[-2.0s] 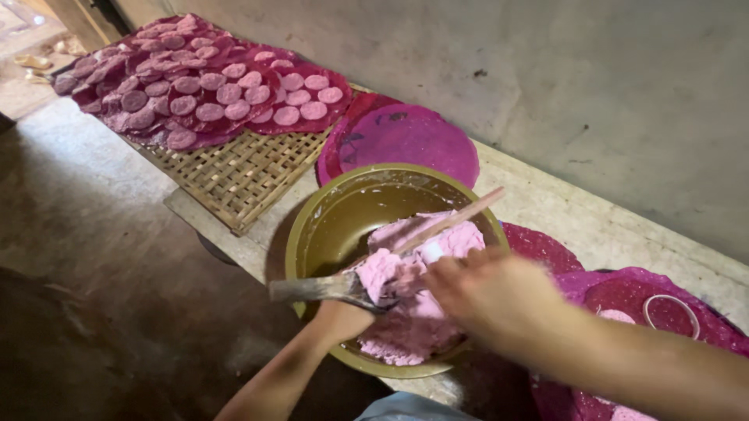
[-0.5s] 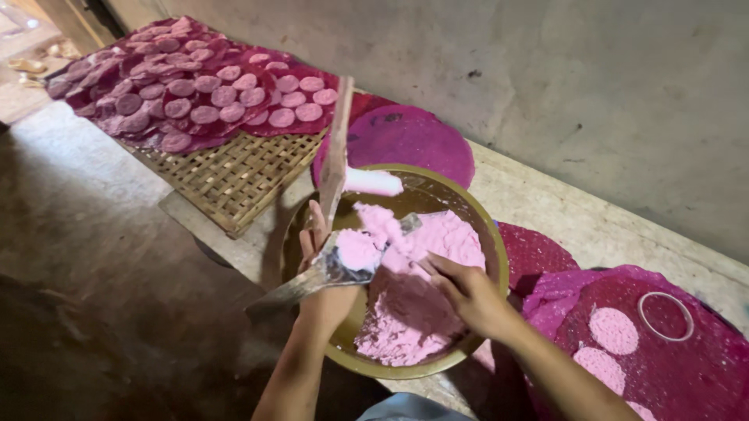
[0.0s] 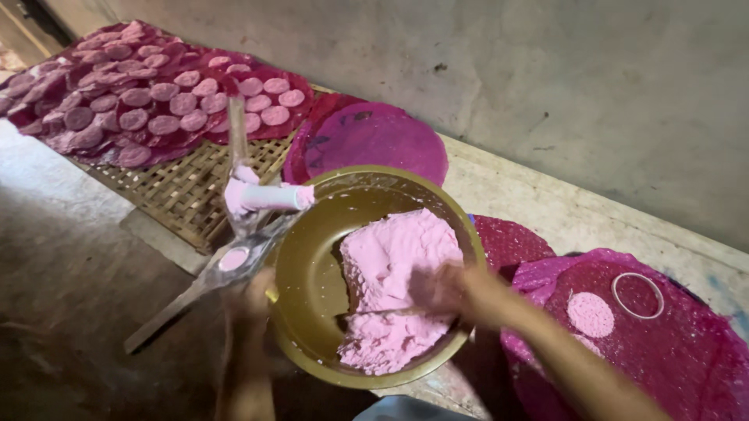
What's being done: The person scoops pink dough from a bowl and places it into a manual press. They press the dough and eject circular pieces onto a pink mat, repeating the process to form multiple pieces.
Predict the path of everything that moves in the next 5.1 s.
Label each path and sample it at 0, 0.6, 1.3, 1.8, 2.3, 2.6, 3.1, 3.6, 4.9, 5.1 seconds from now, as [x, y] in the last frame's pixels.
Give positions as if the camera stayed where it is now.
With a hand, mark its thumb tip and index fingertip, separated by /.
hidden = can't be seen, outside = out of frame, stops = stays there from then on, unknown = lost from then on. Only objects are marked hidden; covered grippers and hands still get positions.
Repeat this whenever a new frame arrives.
wooden dough press with brass tube: [238, 240] [289, 265] [521, 328] outside outside outside outside outside [588, 337] [588, 341]
wooden-handled dough spatula: [392, 311] [412, 307] stops
round magenta mesh mat stack with dark red center: [626, 339] [626, 339] [626, 339] [626, 339] [626, 339] [592, 375] [612, 390] [637, 396] [628, 380] [628, 380]
left hand: [270, 277]/[245, 262] [313, 292]/[302, 270] [467, 392]/[480, 368] outside outside [547, 294]/[537, 290] [532, 357]/[528, 339] [556, 409]/[534, 353] [493, 265]/[511, 265] [496, 272]/[511, 272]
right hand: [445, 298]/[429, 284] [454, 228]/[455, 227] [614, 294]/[520, 223] outside outside outside outside outside [644, 360]/outside [644, 363]/outside

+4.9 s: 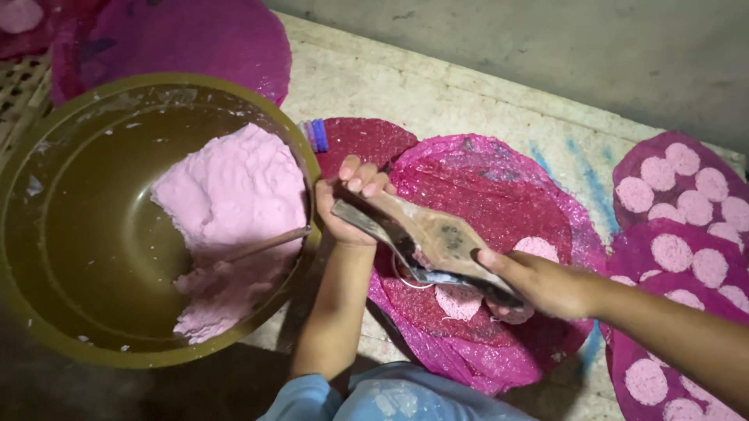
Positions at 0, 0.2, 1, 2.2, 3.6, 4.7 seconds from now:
wooden dough press with brass tube: [431, 243] [433, 246] [436, 245] [589, 249] [508, 242] [508, 241]
white ring mold: [415, 267] [415, 267] [415, 267] [425, 270] [490, 260] [490, 260]
left hand: [323, 186]/[344, 181] [333, 191]/[351, 187] [339, 177]/[360, 180] [420, 302]/[421, 230] [420, 167]/[449, 188] [437, 176]/[450, 191]
right hand: [484, 253]/[499, 308] [483, 256]/[502, 312] [478, 256]/[485, 301] [640, 327]/[566, 300] [550, 256]/[555, 294] [549, 255]/[553, 286]

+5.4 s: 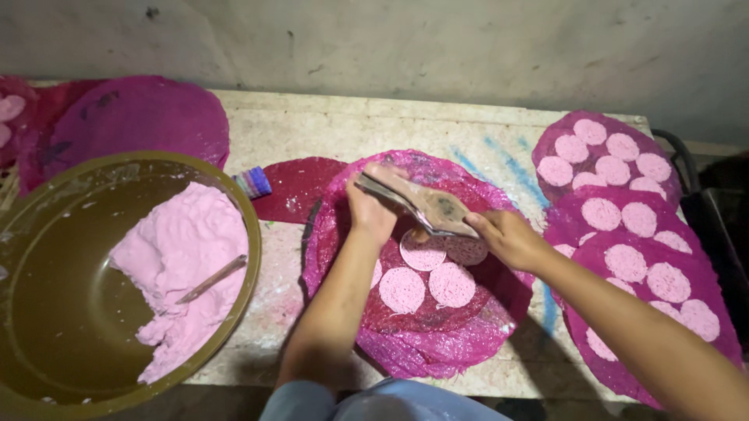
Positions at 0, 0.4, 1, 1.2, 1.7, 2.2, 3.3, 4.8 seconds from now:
wooden dough press with brass tube: [431, 210] [471, 191] [562, 242] [587, 258] [598, 264] [591, 261] outside [1, 338]
wooden-handled dough spatula: [213, 280] [213, 280] [213, 280] [213, 280] [213, 280] [213, 280] [213, 280] [214, 325]
white ring mold: [424, 249] [428, 246] [427, 246] [429, 247] [434, 245] [392, 211] [360, 214] [360, 214]
left hand: [360, 173]/[389, 177] [406, 250]/[414, 227] [407, 263]/[417, 241] [413, 260]/[421, 225] [439, 271]/[426, 214] [407, 237]/[383, 175] outside/[244, 405] [37, 315]/[7, 300]
right hand: [466, 215]/[479, 241] [506, 207]/[507, 237] [592, 290]/[542, 298] [610, 302]/[555, 308] [620, 314]/[568, 318] [613, 320]/[561, 315] [398, 420]/[424, 382] [243, 316]/[222, 314]

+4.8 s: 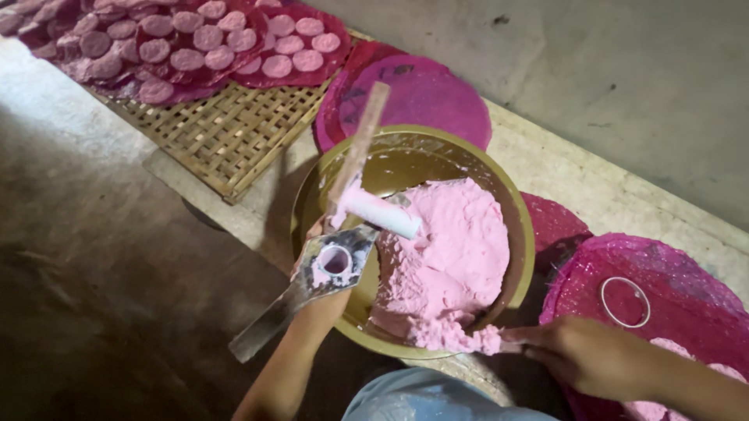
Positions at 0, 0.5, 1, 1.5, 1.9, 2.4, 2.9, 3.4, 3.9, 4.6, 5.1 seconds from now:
wooden dough press with brass tube: [334, 248] [402, 240] [366, 244] [361, 256] [366, 248] [337, 198] [332, 181] [572, 338] outside outside outside
wooden-handled dough spatula: [486, 340] [449, 239] [416, 256] [435, 256] [396, 276] [393, 256] [389, 271] [427, 316] stops
round magenta mesh mat stack with dark red center: [644, 322] [644, 322] [644, 322] [644, 322] [644, 322] [644, 322] [644, 322] [644, 322] [644, 322] [631, 384] [669, 399]
left hand: [364, 245]/[352, 221] [414, 262]/[412, 224] [367, 233]/[378, 216] [362, 248]/[350, 210] [368, 259]/[376, 218] [350, 208]/[334, 177] [344, 200]/[322, 178] [519, 396]/[544, 373] outside [552, 282]/[544, 253] [577, 368]/[583, 338]
right hand: [536, 356]/[500, 335] [500, 263]/[466, 239] [491, 287]/[462, 251] [537, 309]/[514, 276] [410, 301]/[412, 279] [418, 291]/[412, 268] [430, 303]/[416, 285] [701, 301]/[624, 235] outside outside outside

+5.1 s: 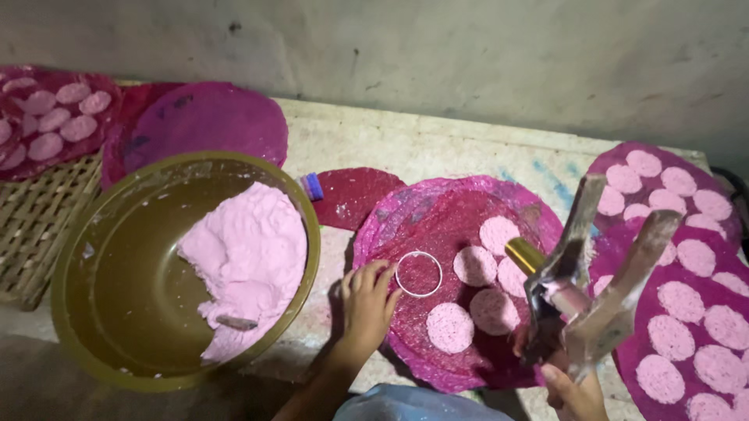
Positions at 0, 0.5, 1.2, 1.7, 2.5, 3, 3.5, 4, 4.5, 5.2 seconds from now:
wooden dough press with brass tube: [579, 298] [588, 321] [589, 328] [468, 276] [432, 247] [432, 235] [445, 240] [432, 233] [557, 248] [680, 316]
white ring mold: [418, 274] [423, 280] [434, 277] [430, 269] [430, 269] [430, 269] [430, 269] [430, 269] [438, 278] [460, 220]
left hand: [398, 293]/[393, 266] [420, 260]/[422, 253] [422, 263]/[422, 255] [380, 213]/[417, 191] [348, 210]/[361, 206] [355, 193]/[368, 193] [370, 197]/[383, 198] [355, 179]/[375, 183] [428, 311]/[438, 244] [460, 245]/[460, 189]
right hand: [550, 373]/[556, 335] [550, 391]/[552, 345] [552, 400]/[567, 366] [526, 291]/[489, 322] [468, 247]/[497, 305] [469, 247]/[482, 266] [478, 247]/[502, 286] [470, 245]/[479, 274] [593, 316]/[535, 308] [721, 383]/[652, 329]

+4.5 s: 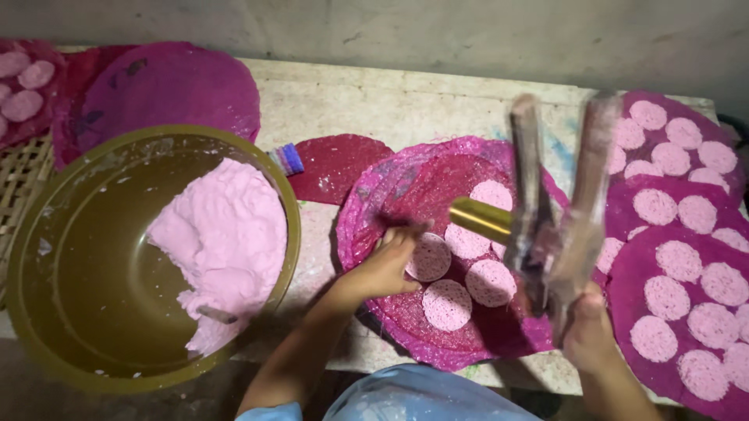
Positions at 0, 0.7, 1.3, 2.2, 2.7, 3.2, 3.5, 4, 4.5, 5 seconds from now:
wooden dough press with brass tube: [556, 228] [684, 296] [655, 276] [534, 257] [447, 242] [397, 206] [415, 203] [404, 205] [383, 191] outside
white ring mold: [427, 257] [450, 192] [433, 202] [415, 235] [405, 229] [405, 229] [405, 229] [405, 229] [395, 233] [389, 230]
left hand: [417, 291]/[427, 220] [450, 220]/[450, 159] [360, 234]/[367, 226] [426, 263]/[394, 202] [331, 177]/[399, 156] [298, 162]/[328, 172] [329, 167]/[347, 178] [314, 156]/[335, 171] [401, 239]/[403, 184] outside
right hand: [594, 304]/[530, 291] [724, 369]/[652, 307] [690, 350]/[607, 304] [585, 313]/[517, 306] [497, 254]/[487, 292] [434, 211]/[447, 235] [448, 206]/[466, 231] [439, 210]/[446, 236] [446, 242]/[462, 220] outside

